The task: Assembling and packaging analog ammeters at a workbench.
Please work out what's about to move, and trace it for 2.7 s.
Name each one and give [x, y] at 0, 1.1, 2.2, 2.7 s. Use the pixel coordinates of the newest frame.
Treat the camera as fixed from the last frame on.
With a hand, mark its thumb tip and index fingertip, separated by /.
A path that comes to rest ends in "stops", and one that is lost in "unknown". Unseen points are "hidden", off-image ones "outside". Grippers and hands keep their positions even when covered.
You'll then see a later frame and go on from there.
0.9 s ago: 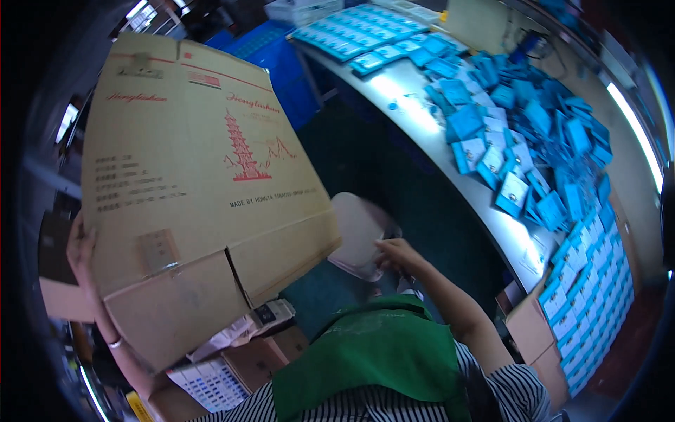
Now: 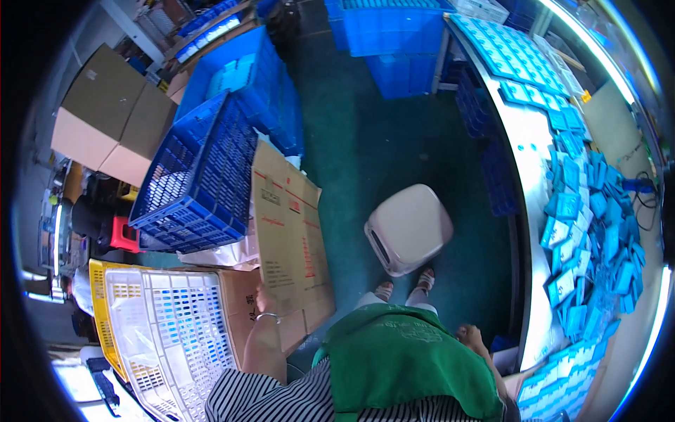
flattened cardboard box: [290, 248] [344, 198] hidden hidden
left hand: [274, 289]/[266, 279] [443, 245]/[445, 238] [566, 128]/[572, 126] [575, 130]/[585, 130]
right hand: [460, 337]/[463, 331] [515, 302]/[517, 292] [530, 274]/[532, 270] [535, 273]/[536, 271]

